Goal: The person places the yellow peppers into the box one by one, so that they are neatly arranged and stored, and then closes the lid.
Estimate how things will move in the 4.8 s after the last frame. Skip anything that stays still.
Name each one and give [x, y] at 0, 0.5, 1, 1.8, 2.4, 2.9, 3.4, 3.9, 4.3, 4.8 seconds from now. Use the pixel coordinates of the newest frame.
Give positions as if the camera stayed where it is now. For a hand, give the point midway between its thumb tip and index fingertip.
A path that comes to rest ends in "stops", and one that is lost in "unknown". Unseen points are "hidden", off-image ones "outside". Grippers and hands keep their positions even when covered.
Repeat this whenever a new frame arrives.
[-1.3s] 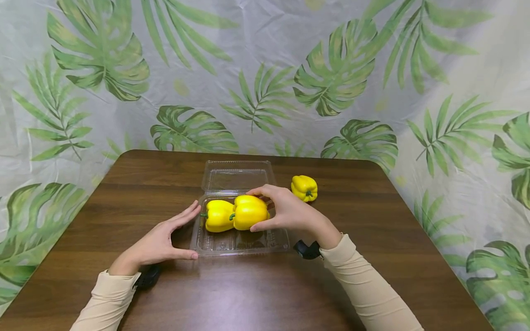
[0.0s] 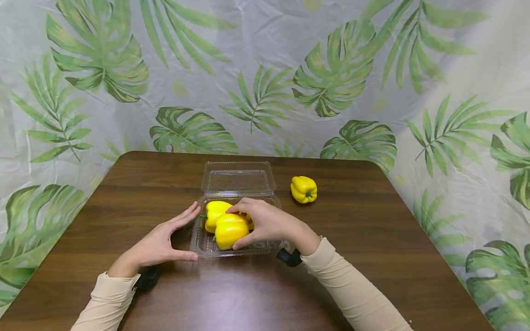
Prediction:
yellow bell pepper: [232, 231] [228, 232] [224, 234] stops
right hand: [234, 229] [230, 232] [226, 233] [226, 233] [225, 234] [225, 234] [227, 232] [249, 203] [277, 183] [295, 179]

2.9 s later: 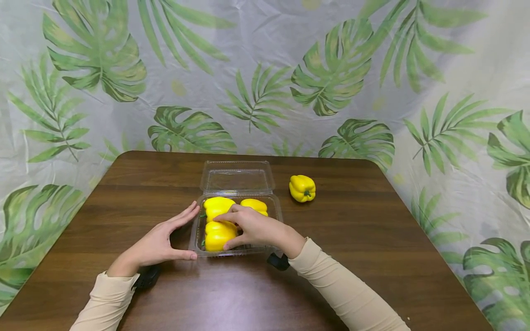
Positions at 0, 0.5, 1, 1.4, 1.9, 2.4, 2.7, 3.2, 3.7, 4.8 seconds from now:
yellow bell pepper: [302, 188] [302, 188] [302, 188] [302, 188] [302, 188] [302, 188] [302, 188] [302, 189] [302, 192] [302, 200]
right hand: [224, 233] [226, 231] [247, 202] [275, 182] [293, 178] [299, 179] [301, 182] [300, 184] [300, 186] [310, 197]

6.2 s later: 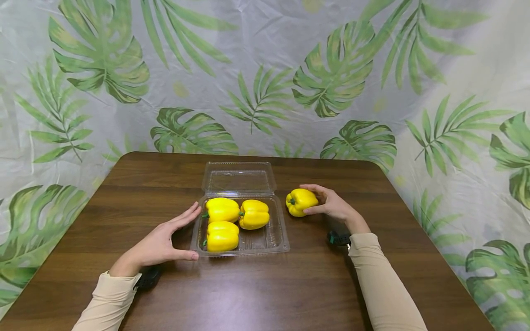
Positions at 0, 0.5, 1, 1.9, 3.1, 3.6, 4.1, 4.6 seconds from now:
yellow bell pepper: [301, 202] [302, 202] [300, 202] [295, 203] [272, 222] [265, 229] [264, 231] [260, 236]
right hand: [305, 197] [305, 197] [302, 198] [295, 200] [270, 219] [264, 226] [263, 228] [259, 234]

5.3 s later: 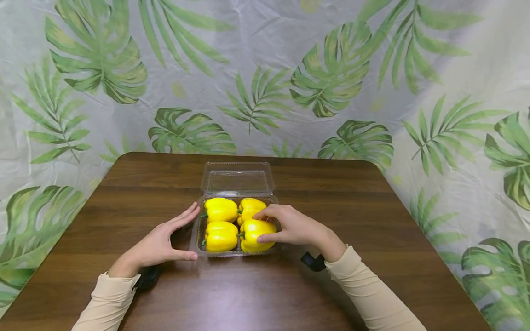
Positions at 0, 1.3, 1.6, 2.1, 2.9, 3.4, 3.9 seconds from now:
yellow bell pepper: [258, 235] [274, 229] stops
clear plastic clamshell box: [238, 217] [238, 217] [247, 215] [250, 214] [250, 213] stops
left hand: [204, 231] [210, 229] [214, 228] [214, 213] [220, 191] [217, 182] [219, 170]
right hand: [260, 230] [276, 206] [287, 197] [288, 195] [289, 189] [290, 181] [292, 172]

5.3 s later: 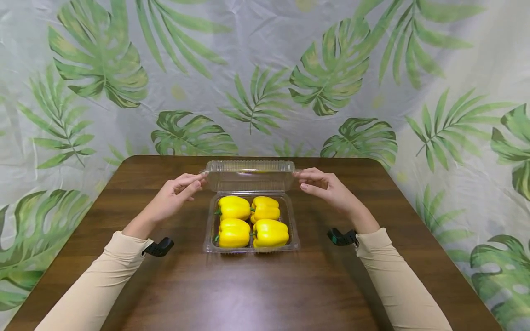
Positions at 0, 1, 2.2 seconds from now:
left hand: [208, 180] [215, 217] [222, 218]
right hand: [301, 182] [301, 220] [298, 217]

